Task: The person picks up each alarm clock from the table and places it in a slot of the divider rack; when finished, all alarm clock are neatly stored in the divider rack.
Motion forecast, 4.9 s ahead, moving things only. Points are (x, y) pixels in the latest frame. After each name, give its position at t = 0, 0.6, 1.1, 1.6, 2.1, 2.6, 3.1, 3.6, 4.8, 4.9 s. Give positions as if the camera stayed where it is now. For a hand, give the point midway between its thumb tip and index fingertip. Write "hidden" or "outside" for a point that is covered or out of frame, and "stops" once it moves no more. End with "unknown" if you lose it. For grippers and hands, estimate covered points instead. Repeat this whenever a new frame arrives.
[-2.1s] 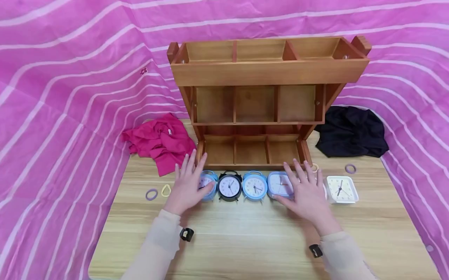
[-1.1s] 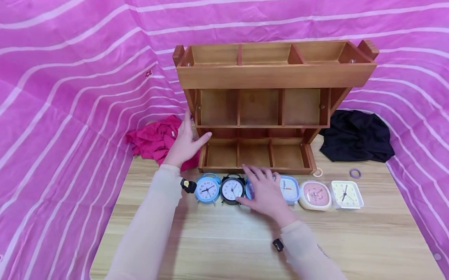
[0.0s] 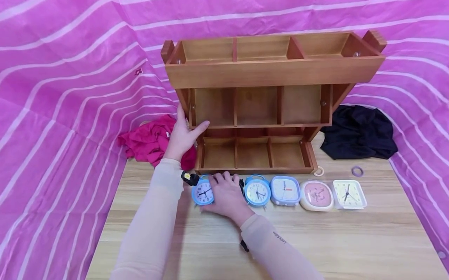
round blue twin-bell alarm clock: (204, 192) (204, 192) (202, 193) (206, 178) (214, 156) (215, 153) (216, 154) stops
right hand: (201, 194) (199, 194) (197, 195) (203, 179) (210, 157) (211, 152) (213, 154) (214, 155) (222, 169) (224, 173)

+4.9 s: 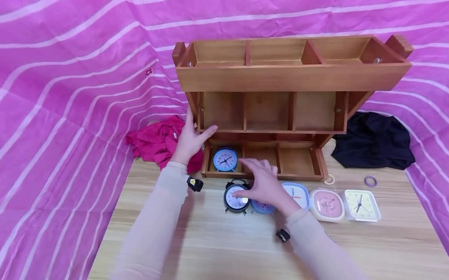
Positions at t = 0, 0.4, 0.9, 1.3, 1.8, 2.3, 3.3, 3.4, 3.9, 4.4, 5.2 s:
round black twin-bell alarm clock: (237, 197) (237, 197) (236, 197) (236, 197) (236, 197) (237, 194) (263, 163) stops
right hand: (232, 177) (233, 195) (232, 199) (232, 199) (231, 199) (231, 195) (258, 165) (259, 163) stops

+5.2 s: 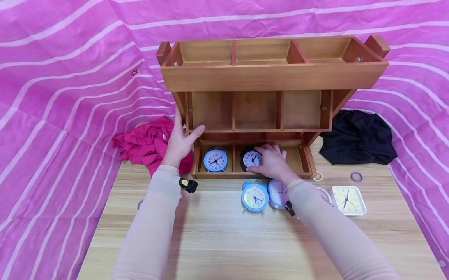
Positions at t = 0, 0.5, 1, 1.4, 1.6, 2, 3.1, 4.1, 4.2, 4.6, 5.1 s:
round blue twin-bell alarm clock: (255, 197) (255, 197) (255, 197) (253, 198) (253, 198) (253, 198) (263, 184) (287, 156) stops
right hand: (248, 159) (250, 158) (253, 177) (252, 192) (250, 198) (249, 198) (260, 184) (285, 155) (286, 156) stops

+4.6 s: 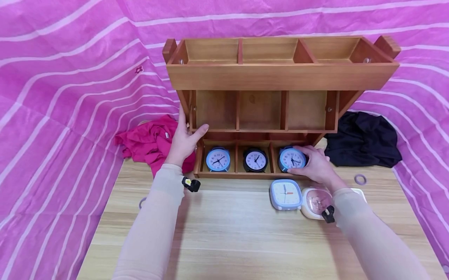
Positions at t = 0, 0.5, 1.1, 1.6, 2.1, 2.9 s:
right hand: (289, 159) (289, 160) (291, 168) (283, 189) (281, 195) (278, 195)

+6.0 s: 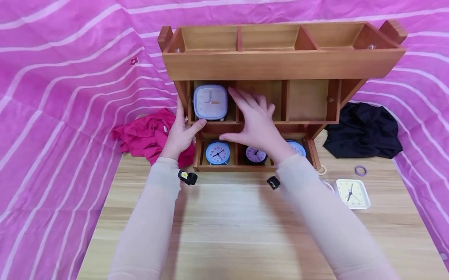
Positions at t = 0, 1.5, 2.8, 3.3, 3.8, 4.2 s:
pink and cream alarm clock: (328, 187) (318, 194) (320, 180) (292, 129) (262, 101) (259, 103)
right hand: (221, 113) (313, 194) (316, 183) (287, 133) (257, 102) (255, 100)

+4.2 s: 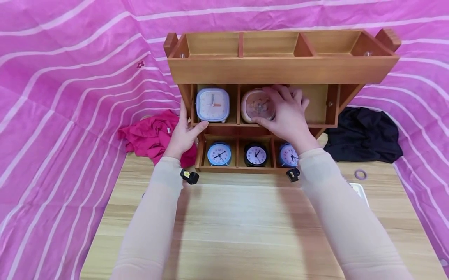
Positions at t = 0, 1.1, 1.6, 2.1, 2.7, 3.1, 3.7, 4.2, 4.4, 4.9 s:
white square alarm clock: (358, 192) (358, 192) (358, 192) (349, 196) (350, 195) (349, 196) (347, 184) (336, 134) (321, 121) (309, 104)
right hand: (255, 103) (284, 137) (318, 173) (343, 195) (350, 196) (349, 195) (347, 184) (334, 136) (321, 120) (307, 98)

